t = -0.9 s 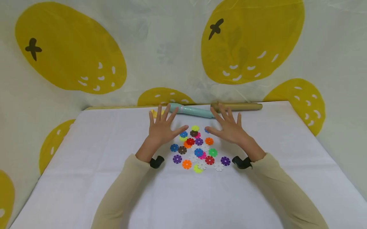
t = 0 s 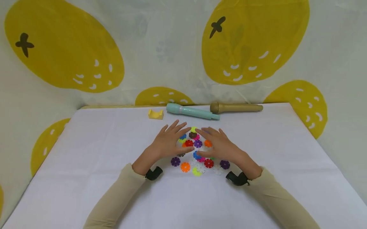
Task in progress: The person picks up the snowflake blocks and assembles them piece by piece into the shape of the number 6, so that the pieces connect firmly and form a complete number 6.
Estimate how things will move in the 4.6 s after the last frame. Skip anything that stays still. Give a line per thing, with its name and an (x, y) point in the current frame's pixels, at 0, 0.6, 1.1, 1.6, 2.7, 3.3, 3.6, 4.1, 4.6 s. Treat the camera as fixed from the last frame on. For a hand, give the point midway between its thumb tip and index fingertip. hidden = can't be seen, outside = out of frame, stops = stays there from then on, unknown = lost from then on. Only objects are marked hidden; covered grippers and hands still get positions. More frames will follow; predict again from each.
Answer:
red snowflake block: (189, 144) (189, 143) (188, 145) (189, 141) (193, 138) (196, 139) (196, 141) (196, 140) (192, 147)
blue snowflake block: (197, 155) (197, 154) (198, 154) (198, 151) (201, 140) (202, 141) (201, 143) (201, 141) (198, 144)
left hand: (195, 139) (193, 146) (191, 147) (191, 141) (196, 141) (197, 143) (198, 145) stops
right hand: (200, 142) (201, 157) (203, 156) (202, 152) (206, 139) (206, 140) (205, 141) (204, 139) (203, 145)

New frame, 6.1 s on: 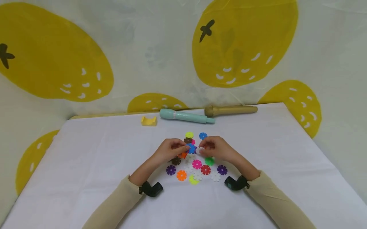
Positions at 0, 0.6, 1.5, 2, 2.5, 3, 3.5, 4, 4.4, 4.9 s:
white snowflake block: (200, 150) (198, 146) (197, 145) (192, 142) (192, 143) (192, 143) (192, 141) (193, 142) (194, 143) (194, 145)
pink snowflake block: (197, 164) (197, 164) (197, 164) (197, 164) (197, 164) (198, 162) (197, 160) (200, 144) (202, 138) (201, 141)
right hand: (204, 151) (201, 148) (201, 148) (201, 148) (200, 164) (201, 163) (200, 160) (203, 141) (207, 136) (204, 138)

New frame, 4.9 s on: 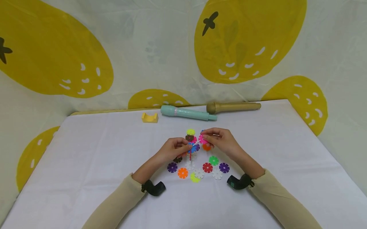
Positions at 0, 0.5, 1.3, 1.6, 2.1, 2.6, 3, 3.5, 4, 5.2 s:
red snowflake block: (190, 156) (190, 157) (186, 168) (186, 169) (197, 167) (195, 170) (195, 169) (194, 171) (189, 171) (190, 172)
blue snowflake block: (192, 148) (192, 149) (185, 159) (184, 159) (192, 161) (190, 162) (190, 162) (190, 163) stops
white snowflake block: (196, 143) (197, 145) (189, 153) (189, 153) (193, 154) (192, 154) stops
pink snowflake block: (203, 139) (202, 141) (195, 148) (194, 146) (194, 146) (194, 147) (194, 146) (194, 147) stops
right hand: (206, 136) (205, 137) (199, 144) (200, 143) (206, 146) (211, 146) (210, 147) (205, 146) stops

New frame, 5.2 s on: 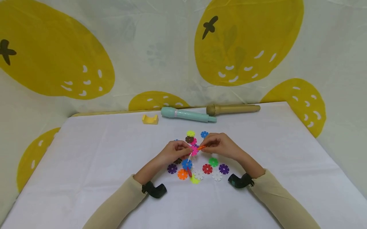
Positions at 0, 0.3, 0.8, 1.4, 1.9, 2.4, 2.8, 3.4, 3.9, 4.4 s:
red snowflake block: (207, 169) (207, 169) (207, 169) (207, 169) (207, 169) (207, 169) (205, 165) (205, 156) (205, 144) (204, 144)
right hand: (205, 150) (206, 148) (205, 149) (205, 152) (205, 152) (209, 166) (210, 166) (208, 159) (209, 142) (208, 141)

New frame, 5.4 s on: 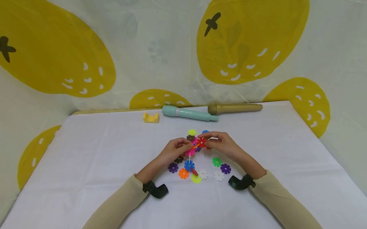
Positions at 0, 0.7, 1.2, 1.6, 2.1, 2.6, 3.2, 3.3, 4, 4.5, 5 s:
red snowflake block: (194, 172) (192, 180) (192, 177) (193, 177) (193, 178) (193, 179) (194, 180) (194, 180) (196, 181) stops
blue snowflake block: (189, 165) (186, 173) (186, 172) (186, 172) (187, 172) (187, 173) (188, 174) stops
white snowflake block: (190, 158) (185, 166) (184, 165) (184, 164) (185, 165) (185, 166) stops
pink snowflake block: (192, 151) (185, 159) (184, 157) (184, 157) (184, 158) stops
orange snowflake block: (196, 146) (189, 153) (188, 151) (188, 151) stops
red snowflake block: (201, 142) (194, 148) (192, 146) (192, 146) (192, 145) (193, 146) (193, 147) (194, 147) (194, 149) (192, 148) (191, 149)
white snowflake block: (203, 174) (203, 174) (203, 174) (202, 174) (202, 164) (200, 149) (201, 146) (201, 146) (198, 147) (196, 145) (194, 146)
right hand: (205, 140) (203, 150) (205, 169) (204, 176) (205, 165) (207, 151) (205, 148) (205, 149) (204, 149) (205, 148) (215, 159)

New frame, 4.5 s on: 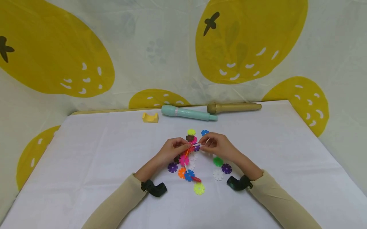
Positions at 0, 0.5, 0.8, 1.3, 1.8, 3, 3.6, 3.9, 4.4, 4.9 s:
white snowflake block: (186, 169) (186, 168) (186, 168) (186, 168) (186, 168) (185, 169) (184, 173) (186, 176) (185, 171) (182, 170)
pink snowflake block: (184, 160) (184, 160) (184, 161) (184, 161) (184, 160) (183, 161) (181, 166) (181, 170) (180, 165) (178, 164)
orange snowflake block: (187, 153) (187, 153) (187, 154) (187, 153) (187, 153) (187, 153) (183, 158) (181, 162) (179, 158) (177, 156)
red snowflake block: (191, 148) (190, 148) (190, 149) (190, 149) (190, 149) (190, 149) (185, 153) (183, 156) (179, 151) (177, 150)
white snowflake block: (196, 145) (194, 146) (194, 146) (194, 145) (194, 146) (195, 147) (190, 149) (188, 152) (183, 145) (181, 143)
green snowflake block: (218, 162) (218, 162) (217, 161) (213, 155) (210, 155) (203, 147) (197, 146) (195, 148) (188, 140) (186, 138)
left hand: (194, 147) (193, 147) (194, 146) (193, 147) (193, 147) (193, 148) (193, 145) (195, 147) (189, 141) (186, 139)
right hand: (205, 148) (215, 158) (219, 161) (217, 156) (213, 155) (206, 144) (204, 143) (202, 145) (200, 154) (203, 178)

